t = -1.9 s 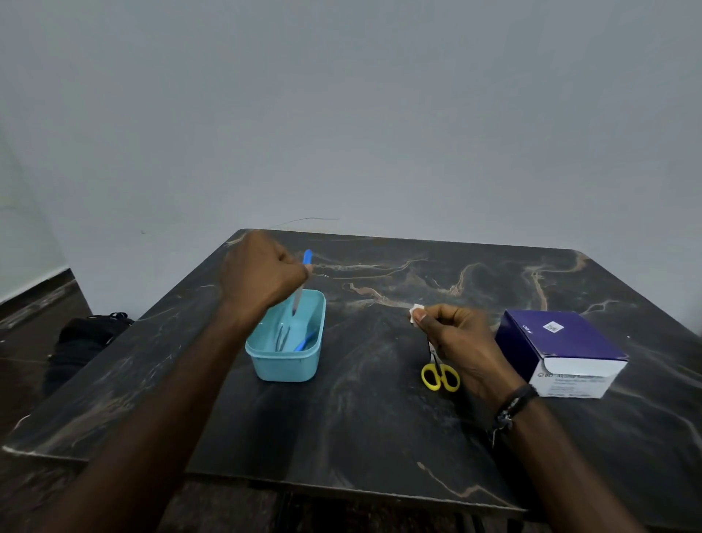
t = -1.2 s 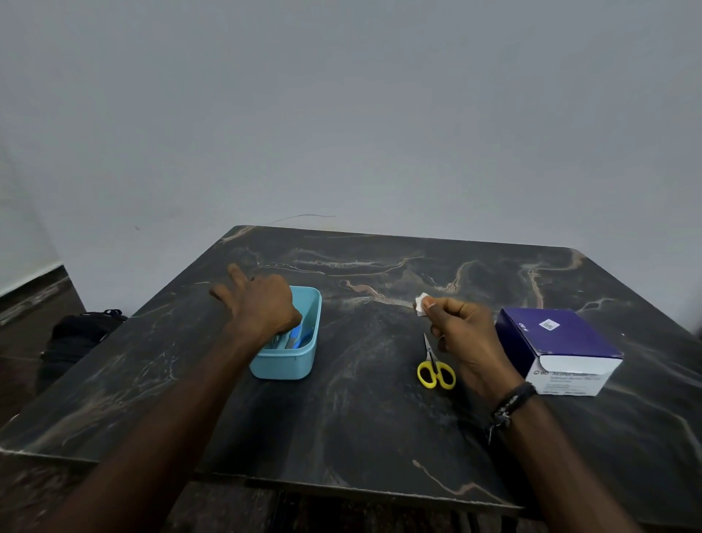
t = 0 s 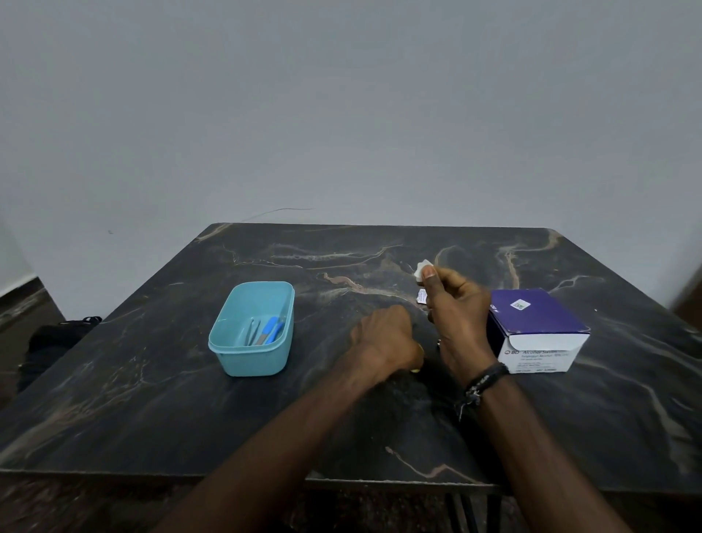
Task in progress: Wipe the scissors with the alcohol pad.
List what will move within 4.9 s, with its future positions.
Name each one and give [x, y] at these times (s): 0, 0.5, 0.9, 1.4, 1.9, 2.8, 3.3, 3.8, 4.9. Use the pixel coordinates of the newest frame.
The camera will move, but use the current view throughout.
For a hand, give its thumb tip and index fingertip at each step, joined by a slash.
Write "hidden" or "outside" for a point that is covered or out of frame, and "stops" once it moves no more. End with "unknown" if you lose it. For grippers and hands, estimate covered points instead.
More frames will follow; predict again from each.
white alcohol pad: [422, 270] [400, 284] [390, 293] [403, 286] [383, 294] [400, 282] [392, 286] [398, 286] [391, 292]
yellow-handled scissors: [416, 368] [367, 273] [377, 287] [384, 277] [359, 279] [374, 296] [377, 300] [378, 301] [369, 296]
left hand: [416, 354]/[403, 341] [374, 286]/[363, 280] [379, 294]/[374, 288] [365, 279]/[354, 267] [354, 269]/[358, 272] [379, 291]/[377, 285] [382, 295]/[380, 290] stops
right hand: [426, 267]/[421, 266] [403, 279]/[396, 283] [393, 288]/[385, 294] [404, 283]/[393, 291] [384, 292]/[377, 304] [406, 281]/[405, 279] [394, 289]/[393, 288] [394, 289]/[390, 295] [388, 294]/[384, 301]

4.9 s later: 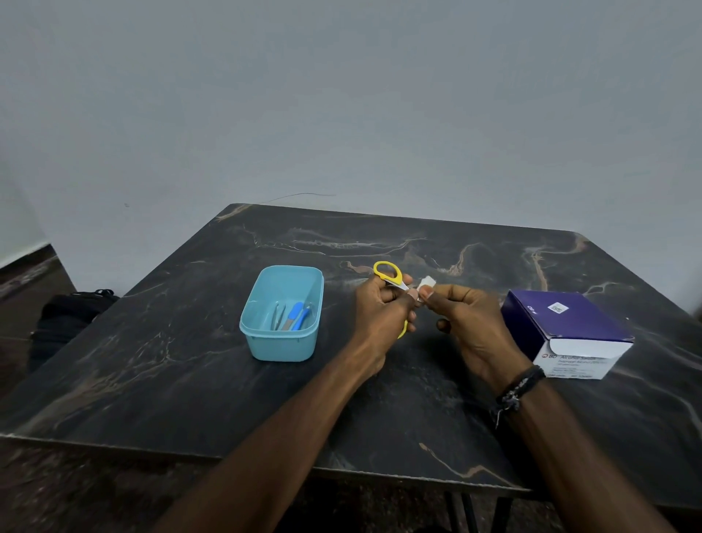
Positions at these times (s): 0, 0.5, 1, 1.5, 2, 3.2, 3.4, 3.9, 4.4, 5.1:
white alcohol pad: [426, 286] [424, 286] [436, 282] [414, 298] [412, 301] [433, 283] [426, 285] [424, 285] [425, 286] [437, 281]
yellow-handled scissors: [403, 288] [401, 285] [395, 279] [398, 276] [399, 278] [389, 276] [393, 278] [397, 278] [407, 281] [398, 277]
left hand: [415, 291]/[413, 284] [413, 291]/[412, 281] [402, 281]/[396, 276] [406, 276]/[413, 292] [407, 279]/[413, 295] [393, 271]/[398, 284] [401, 275]/[406, 289] [405, 275]/[409, 289] [413, 287]/[417, 273] [402, 281]/[410, 272]
right hand: [423, 287]/[418, 294] [420, 290]/[415, 298] [442, 278]/[430, 290] [415, 293]/[406, 299] [410, 300]/[404, 308] [436, 278]/[428, 276] [430, 283]/[425, 276] [427, 287]/[423, 280] [422, 290]/[417, 296] [437, 281]/[430, 291]

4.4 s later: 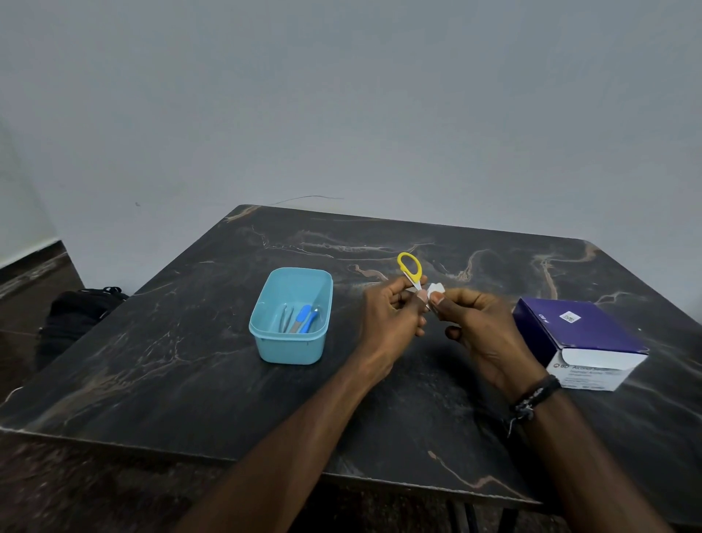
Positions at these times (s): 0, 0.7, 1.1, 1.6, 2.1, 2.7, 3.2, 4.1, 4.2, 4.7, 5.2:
white alcohol pad: [435, 291] [447, 287] [425, 302] [422, 309] [432, 306] [456, 284] [461, 283] [436, 293] [432, 297] [451, 284] [438, 290]
yellow-handled scissors: [417, 286] [408, 282] [410, 284] [412, 285] [404, 280] [422, 292] [433, 294] [417, 282] [415, 282] [414, 284] [426, 290]
left hand: [423, 292]/[427, 279] [412, 286]/[420, 277] [415, 285]/[423, 284] [417, 287]/[425, 288] [411, 279]/[418, 279] [425, 294]/[434, 292] [434, 290]/[435, 289] [425, 294]/[416, 278] [423, 294]/[414, 279] [419, 293]/[412, 280] [430, 302]/[423, 289]
right hand: [432, 295]/[427, 302] [448, 287]/[440, 296] [427, 302]/[419, 309] [423, 307]/[417, 319] [431, 303]/[428, 312] [451, 284]/[446, 291] [456, 283]/[451, 294] [434, 295]/[430, 299] [429, 299]/[424, 305] [452, 282]/[447, 283] [434, 294]/[433, 292]

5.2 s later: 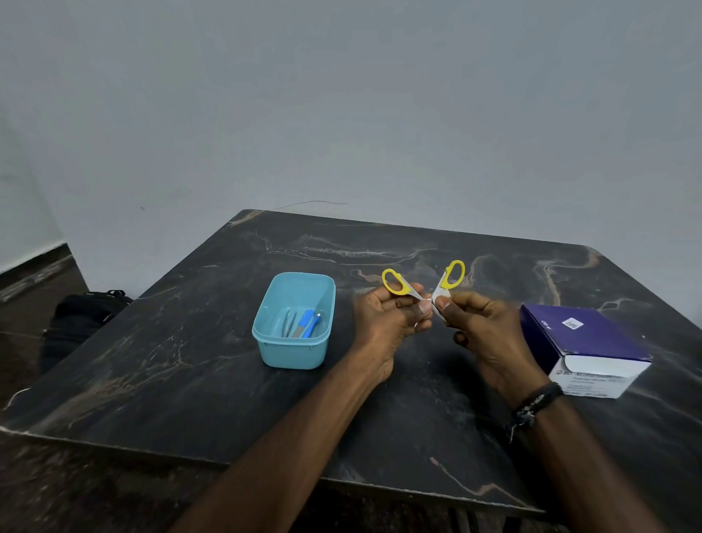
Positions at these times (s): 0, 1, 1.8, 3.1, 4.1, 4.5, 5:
white alcohol pad: [440, 296] [441, 296] [443, 294] [471, 286] [438, 299] [422, 316] [430, 306]
yellow-handled scissors: [428, 296] [431, 299] [430, 300] [427, 295] [404, 282] [411, 285] [437, 284]
left hand: [432, 308]/[425, 294] [435, 314]/[429, 301] [436, 315]/[429, 302] [428, 307]/[418, 293] [406, 289]/[410, 288] [409, 293]/[406, 280] [421, 294]/[413, 287]
right hand: [436, 299]/[435, 298] [442, 297]/[438, 308] [443, 295]/[437, 303] [464, 284]/[458, 292] [437, 300]/[431, 304] [419, 315]/[414, 321] [429, 304]/[425, 317]

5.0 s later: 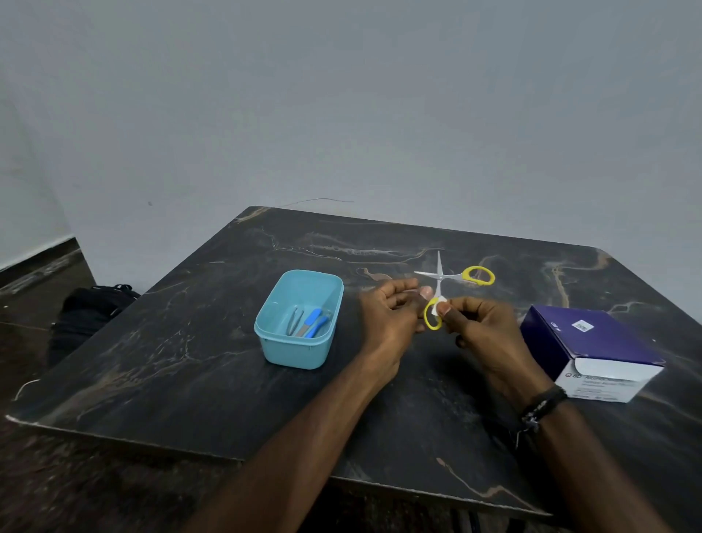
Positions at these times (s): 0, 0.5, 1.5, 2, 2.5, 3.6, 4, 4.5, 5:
white alcohol pad: [439, 306] [453, 297] [449, 297] [469, 290] [451, 295] [480, 285] [469, 289] [430, 317] [449, 299]
yellow-handled scissors: [445, 284] [463, 295] [459, 292] [464, 302] [447, 309] [443, 313] [441, 291] [406, 288] [404, 287]
left hand: [430, 293]/[421, 286] [451, 326]/[449, 317] [445, 317]/[442, 309] [458, 331]/[451, 323] [446, 307]/[442, 307] [439, 314]/[440, 314] [428, 295]/[433, 302] [405, 265]/[413, 274] [406, 285]/[412, 275]
right hand: [438, 303]/[433, 316] [453, 295]/[446, 300] [450, 297]/[444, 302] [468, 287]/[463, 292] [452, 293]/[445, 299] [480, 279]/[476, 288] [469, 287]/[463, 290] [427, 313]/[424, 325] [454, 297]/[448, 299]

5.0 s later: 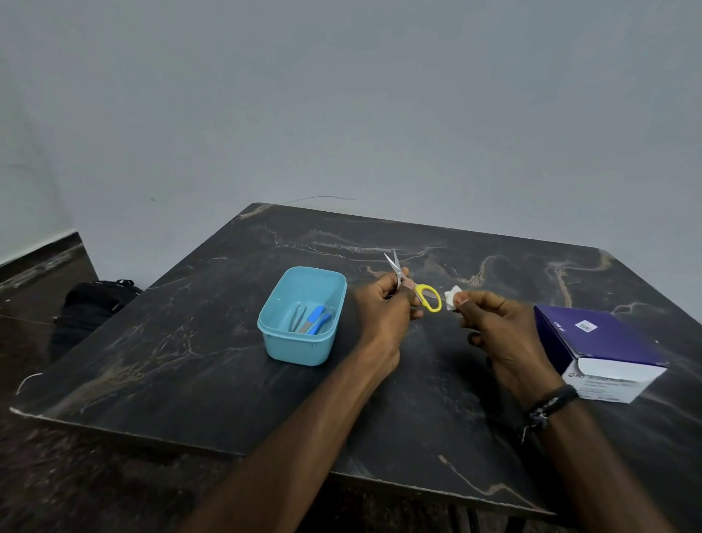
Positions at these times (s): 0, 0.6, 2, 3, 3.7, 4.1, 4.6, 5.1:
white alcohol pad: [452, 298] [433, 313] [433, 314] [453, 301] [472, 290] [477, 289] stops
yellow-handled scissors: [407, 285] [411, 286] [426, 302] [446, 302] [457, 314] [459, 320] stops
left hand: [409, 283]/[415, 273] [412, 286]/[419, 273] [423, 299]/[434, 291] [441, 317]/[448, 308] [456, 328]/[464, 310] [457, 334]/[460, 314] [459, 334]/[462, 314] [460, 329]/[457, 321]
right hand: [456, 296]/[451, 298] [435, 312]/[429, 317] [435, 313]/[429, 315] [452, 298]/[448, 302] [472, 286]/[466, 289] [475, 284]/[470, 290] stops

